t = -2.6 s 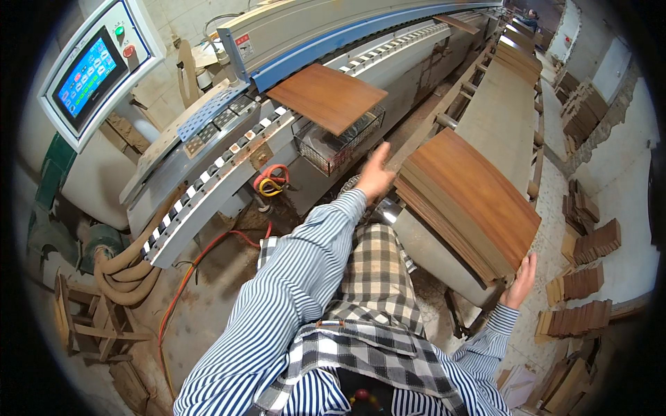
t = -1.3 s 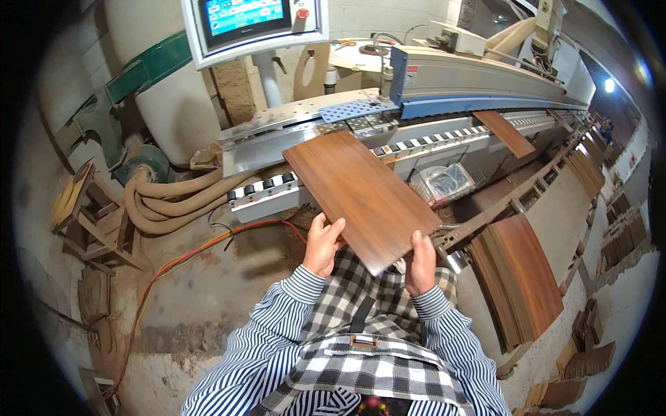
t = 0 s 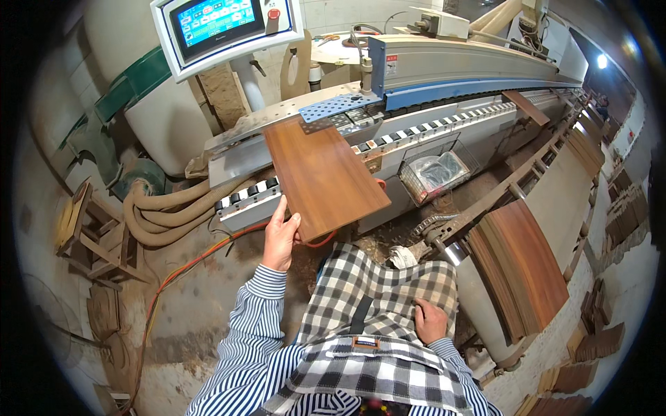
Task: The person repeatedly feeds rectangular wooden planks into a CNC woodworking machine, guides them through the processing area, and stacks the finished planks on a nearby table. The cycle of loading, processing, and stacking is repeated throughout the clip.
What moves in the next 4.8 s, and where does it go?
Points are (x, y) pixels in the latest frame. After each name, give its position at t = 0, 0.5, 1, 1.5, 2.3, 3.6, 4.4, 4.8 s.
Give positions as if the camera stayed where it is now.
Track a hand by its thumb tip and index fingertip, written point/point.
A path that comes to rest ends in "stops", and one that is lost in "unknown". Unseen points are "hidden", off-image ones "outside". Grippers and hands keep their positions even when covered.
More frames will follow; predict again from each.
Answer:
brown wooden plank: (323, 177) (393, 160) (450, 148) (560, 118) stops
brown wooden plank: (531, 260) (531, 260) (531, 260) (531, 261) (424, 235) (310, 181) (396, 158) (443, 151)
left hand: (297, 216)/(285, 196) (361, 188)/(344, 173) (404, 165)/(395, 155) (479, 237)/(481, 212) (377, 228)/(374, 221) (284, 221)/(274, 202) (366, 185)/(350, 170) (401, 167)/(387, 153)
right hand: (419, 309)/(419, 301) (426, 309)/(425, 301) (535, 320)/(542, 312) (547, 326)/(547, 319) (492, 280)/(485, 273) (425, 310)/(425, 305) (429, 310)/(429, 303) (518, 321)/(521, 312)

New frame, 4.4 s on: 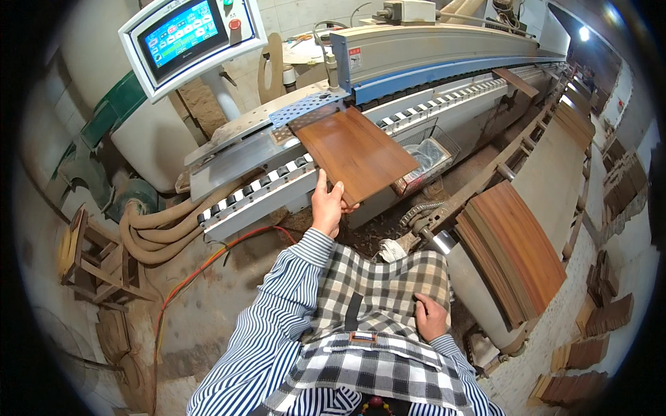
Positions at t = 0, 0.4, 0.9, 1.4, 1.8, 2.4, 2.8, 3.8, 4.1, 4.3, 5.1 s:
brown wooden plank: (354, 154) (411, 140) (529, 88) stops
brown wooden plank: (522, 241) (522, 241) (520, 242) (474, 282) (353, 211) (249, 195) (253, 194) (343, 159) (383, 144) (411, 139) (457, 102)
brown wooden plank: hidden hidden hidden (520, 243) (520, 243) (520, 243) (520, 243) (520, 243) (520, 243) (520, 243) (501, 267)
left hand: (340, 182)/(325, 169) (376, 160)/(361, 147) (470, 219)/(466, 195) (416, 240)/(408, 233) (332, 218)/(325, 210) (253, 236)/(241, 221) (249, 235)/(240, 217) (331, 188)/(317, 174) (364, 171)/(348, 158) (371, 161)/(361, 148) (449, 235)/(448, 233)
right hand: (420, 302)/(419, 295) (515, 306)/(518, 297) (546, 306)/(548, 301) (528, 322)/(522, 317) (440, 239)/(431, 233) (324, 233)/(317, 237) (408, 298)/(413, 281) (415, 302)/(416, 288) (468, 300)/(473, 285) (531, 306)/(540, 296) (542, 333)/(529, 327)

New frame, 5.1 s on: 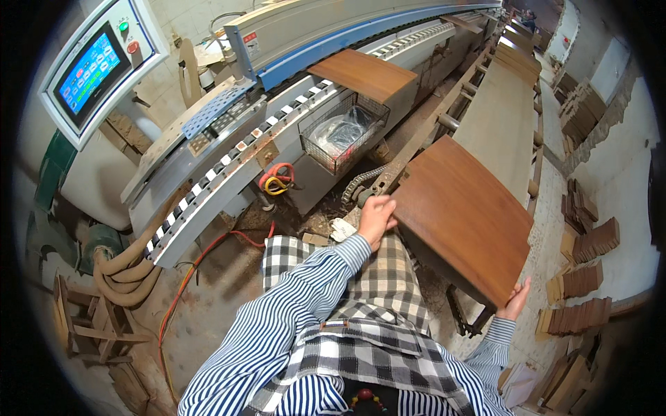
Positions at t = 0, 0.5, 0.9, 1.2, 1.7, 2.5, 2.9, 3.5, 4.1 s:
brown wooden plank: (461, 224) (336, 210) (209, 204) (197, 202) (206, 196) (263, 153) (295, 126) (343, 89) (343, 89)
brown wooden plank: hidden (474, 197) (474, 197) (474, 197) (474, 197) (474, 197) (474, 197) (474, 199) (433, 248)
left hand: (394, 202)/(394, 200) (276, 217)/(273, 209) (211, 245)/(210, 232) (195, 250)/(182, 238) (200, 245)/(187, 228) (248, 188)/(232, 178) (286, 154)/(267, 146) (414, 187)/(408, 160) (354, 223)/(348, 218)
right hand: (525, 280)/(509, 277) (437, 231)/(427, 224) (273, 228)/(265, 238) (263, 231)/(257, 237) (375, 284)/(374, 280) (374, 285)/(371, 280) (397, 280)/(392, 273) (515, 256)/(520, 251) (501, 281)/(491, 276)

